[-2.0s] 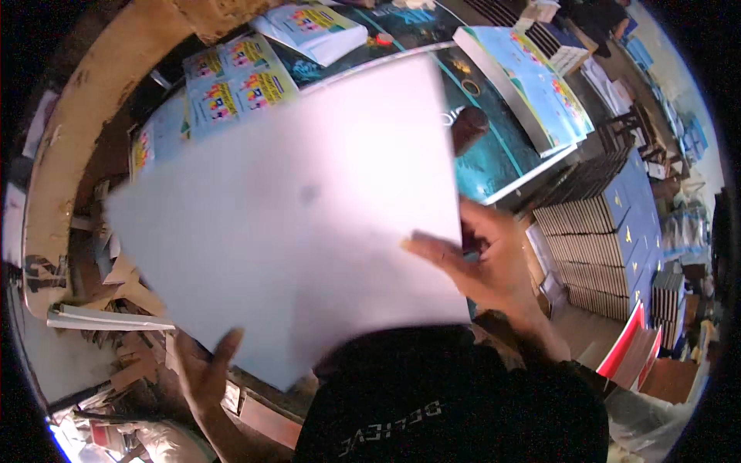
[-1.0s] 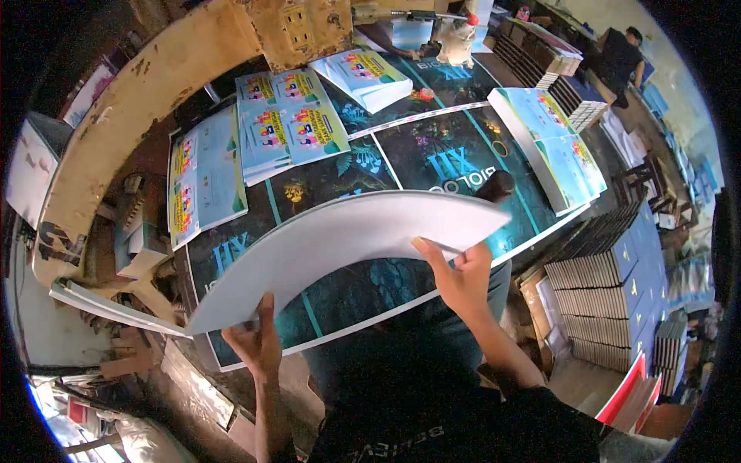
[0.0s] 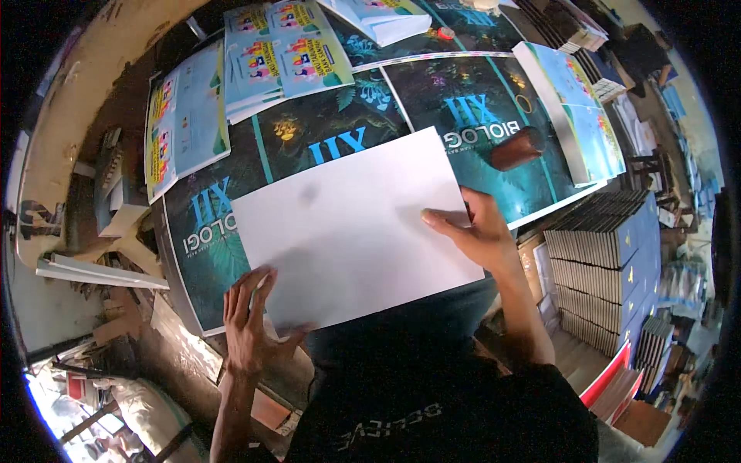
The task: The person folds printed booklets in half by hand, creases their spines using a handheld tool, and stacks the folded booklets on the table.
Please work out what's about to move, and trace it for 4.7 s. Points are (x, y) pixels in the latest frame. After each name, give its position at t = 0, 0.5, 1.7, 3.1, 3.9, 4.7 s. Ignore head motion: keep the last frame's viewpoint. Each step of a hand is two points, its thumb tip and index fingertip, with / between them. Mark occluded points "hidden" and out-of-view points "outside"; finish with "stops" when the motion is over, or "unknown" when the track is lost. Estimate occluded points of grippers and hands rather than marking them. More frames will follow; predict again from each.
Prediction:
printed booklet cover sheets with white backs: (357, 231) (354, 236) (336, 193) (330, 193) (335, 196) (338, 197)
brown handheld creasing tool: (516, 149) (516, 149) (516, 149) (362, 226) (403, 208) (452, 176)
left hand: (300, 313)/(266, 269) (286, 318)/(275, 278) (271, 227)/(220, 150) (309, 155)/(285, 117) (375, 161)/(350, 111) (406, 147)/(386, 106)
right hand: (429, 218)/(435, 200) (487, 243)/(447, 218) (419, 191)/(442, 145) (312, 181)/(343, 215) (366, 168)/(372, 179) (453, 106)/(472, 184)

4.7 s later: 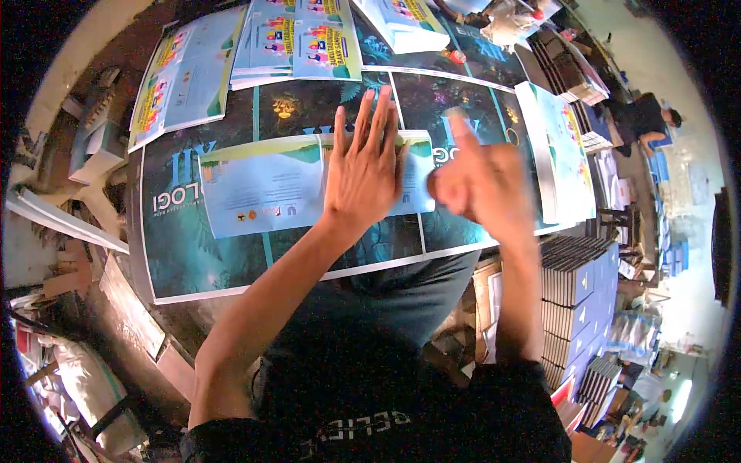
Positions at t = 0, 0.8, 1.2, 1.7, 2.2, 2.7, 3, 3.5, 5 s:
printed booklet cover sheets with white backs: (322, 183) (310, 176) (295, 172) (252, 188) (292, 176) (310, 173) (320, 172) (324, 173) (330, 157)
brown handheld creasing tool: (442, 185) (262, 211) (240, 220) (205, 238) (192, 244) (404, 194) (431, 192) (487, 175) (497, 183)
left hand: (400, 149)/(392, 106) (429, 152)/(419, 103) (397, 143)/(369, 102) (319, 160)/(307, 110) (350, 144)/(322, 110) unknown
right hand: (464, 121)/(461, 196) (284, 121)/(316, 211) (236, 148)/(269, 199) (178, 180)/(216, 226) (162, 194)/(208, 243) (453, 121)/(429, 185) (470, 122)/(451, 186) (507, 122)/(489, 161) (369, 222)/(362, 206)

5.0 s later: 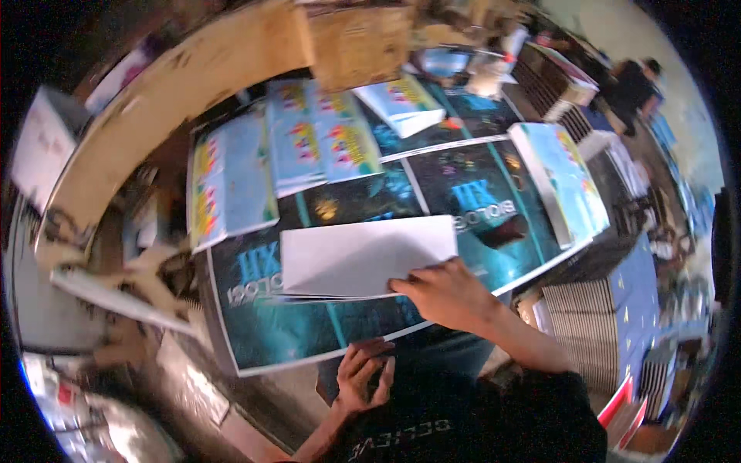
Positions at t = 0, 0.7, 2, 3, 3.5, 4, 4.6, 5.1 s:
printed booklet cover sheets with white backs: (368, 257) (361, 280) (396, 260) (382, 259) stops
left hand: (386, 362)/(386, 352) (328, 306)/(321, 307) (179, 213)/(180, 202) (383, 320)/(393, 315) (362, 306)/(369, 304) (358, 294)/(365, 296) (419, 346)/(420, 346) (400, 310)/(397, 307)
right hand: (406, 298)/(399, 287) (400, 284)/(413, 274) (444, 261)/(449, 254) (421, 255)/(433, 250) outside outside (580, 12)/(577, 8) (545, 207)/(558, 199)

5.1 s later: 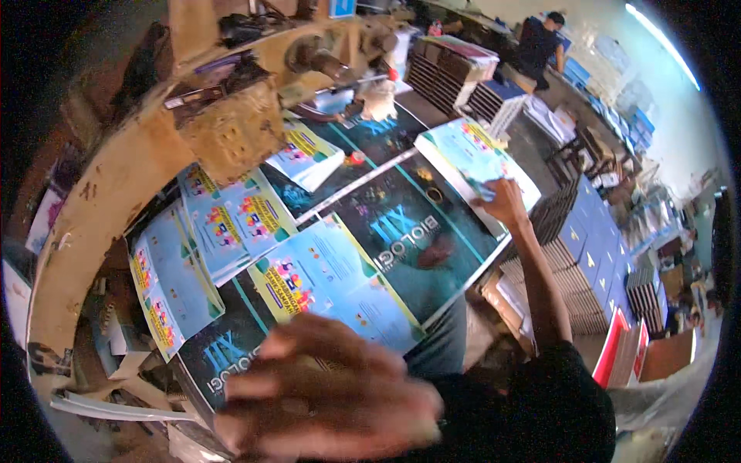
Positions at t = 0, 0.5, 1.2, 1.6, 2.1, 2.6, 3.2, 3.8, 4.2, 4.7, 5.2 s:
printed booklet cover sheets with white backs: (333, 295) (333, 295) (333, 295) (333, 295) (333, 295) (333, 295) (330, 306) (235, 357) (313, 350) (320, 327) (305, 333)
printed booklet cover sheets with white backs: (480, 164) (480, 164) (489, 167) (485, 166) (484, 165) (486, 163) (519, 141) (496, 142) (313, 295) hidden hidden
left hand: (350, 367)/(351, 359) (325, 411)/(328, 371) (241, 281)/(268, 286) (243, 287)/(263, 284) (248, 282)/(276, 287) (286, 286)/(283, 281) (371, 373)/(371, 338) (288, 420)/(269, 414) (363, 395)/(344, 369) (361, 362)/(327, 329) (244, 331)/(230, 332)
right hand: (477, 202)/(488, 188) (473, 198)/(482, 189) (478, 194)/(491, 190) (471, 189)/(485, 186) (475, 194)/(482, 158) (481, 189)/(489, 179) (542, 151)/(542, 144) (615, 171)/(617, 143) (407, 275)/(396, 257) (367, 309)/(363, 287) (359, 212)/(357, 207)

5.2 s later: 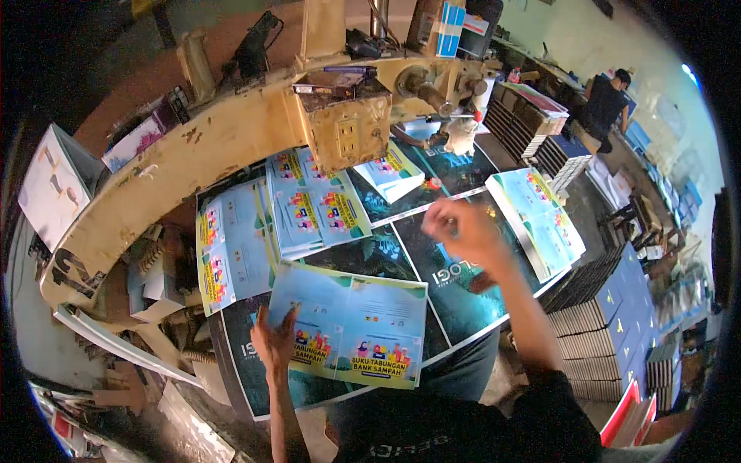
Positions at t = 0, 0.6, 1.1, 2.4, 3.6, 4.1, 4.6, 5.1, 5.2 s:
printed booklet cover sheets with white backs: (350, 328) (350, 326) (348, 326) (351, 316) (366, 319) (366, 318) (365, 303) (367, 316) (364, 312)
left hand: (297, 309)/(282, 307) (296, 315)/(280, 321) (295, 314)/(278, 319) (270, 315)/(266, 315) (301, 342)/(294, 338) (296, 340)/(288, 338) (298, 327)/(288, 319) (302, 336)/(293, 331) (302, 339)/(292, 333)
right hand: (433, 227)/(433, 222) (477, 59)/(481, 34) (485, 80)/(494, 59) (434, 329)/(437, 304) (466, 62)/(473, 36) (506, 183)/(501, 157) (450, 293)/(448, 279) (443, 307)/(449, 284) (442, 308)/(447, 285)

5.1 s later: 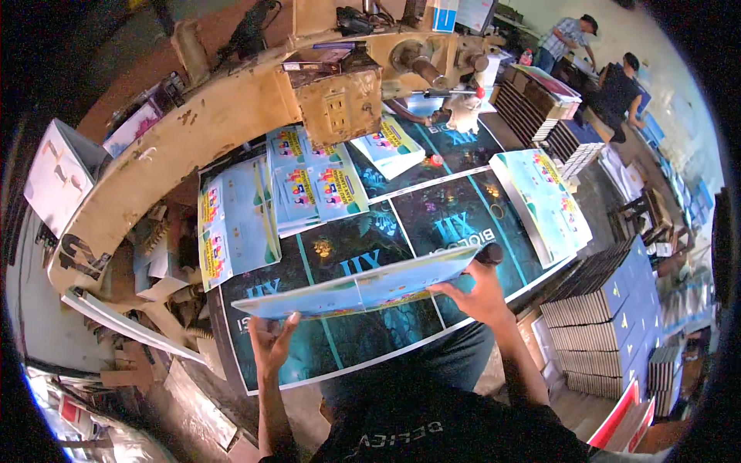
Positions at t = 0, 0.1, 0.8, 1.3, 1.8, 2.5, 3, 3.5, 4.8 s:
printed booklet cover sheets with white backs: (359, 293) (356, 289) (363, 292) (363, 297) (362, 297) (355, 290) (356, 293) (375, 337) (362, 309)
left hand: (293, 311)/(286, 307) (293, 314)/(285, 308) (295, 317)/(281, 307) (296, 320)/(284, 312) (294, 321)/(281, 314) (292, 316)/(284, 309) (272, 319)/(267, 312) (307, 375)/(314, 359) (315, 340)/(282, 317)
right hand: (435, 286)/(441, 263) (434, 287)/(440, 264) (492, 94)/(497, 65) (480, 59)/(483, 28) (459, 112)/(457, 98) (447, 281)/(446, 270) (444, 285)/(444, 270) (451, 335)/(440, 318) (419, 306)/(439, 272)

